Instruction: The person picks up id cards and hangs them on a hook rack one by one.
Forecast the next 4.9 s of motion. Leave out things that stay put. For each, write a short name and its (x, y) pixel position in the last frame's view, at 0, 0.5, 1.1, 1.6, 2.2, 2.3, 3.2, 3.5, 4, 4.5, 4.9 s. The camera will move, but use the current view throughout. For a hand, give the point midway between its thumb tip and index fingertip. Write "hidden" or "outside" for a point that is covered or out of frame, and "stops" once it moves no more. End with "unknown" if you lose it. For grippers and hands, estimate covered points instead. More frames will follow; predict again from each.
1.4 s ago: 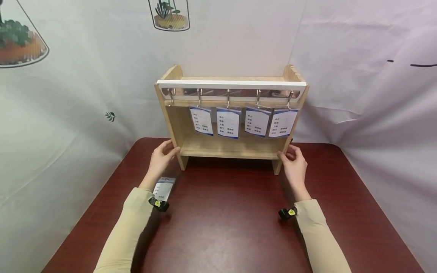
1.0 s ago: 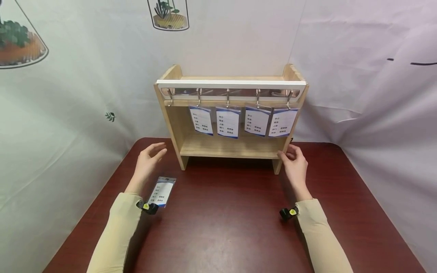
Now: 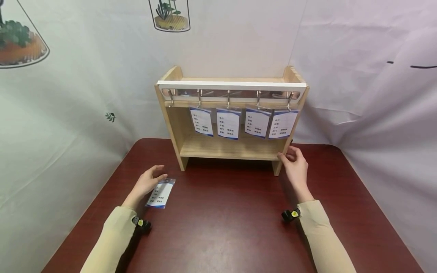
white and blue ID card in clear sleeve: (160, 193) (160, 193) (161, 193) (162, 193) (166, 195) (167, 194) (174, 175) (172, 167) (165, 152) (168, 135) (175, 126)
left hand: (160, 172) (161, 177) (161, 180) (163, 183) (164, 184) (165, 183) (163, 164) (162, 156) (155, 140) (157, 120) (161, 110)

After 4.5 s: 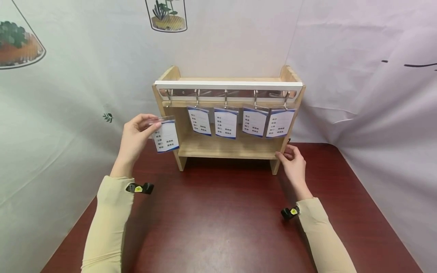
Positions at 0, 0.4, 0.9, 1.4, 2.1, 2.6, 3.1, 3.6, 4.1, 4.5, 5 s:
white and blue ID card in clear sleeve: (165, 135) (172, 126) (173, 123) (170, 126) (168, 126) (166, 127) (167, 127) (171, 127) (176, 126) (176, 124) (172, 122)
left hand: (154, 120) (159, 110) (159, 104) stops

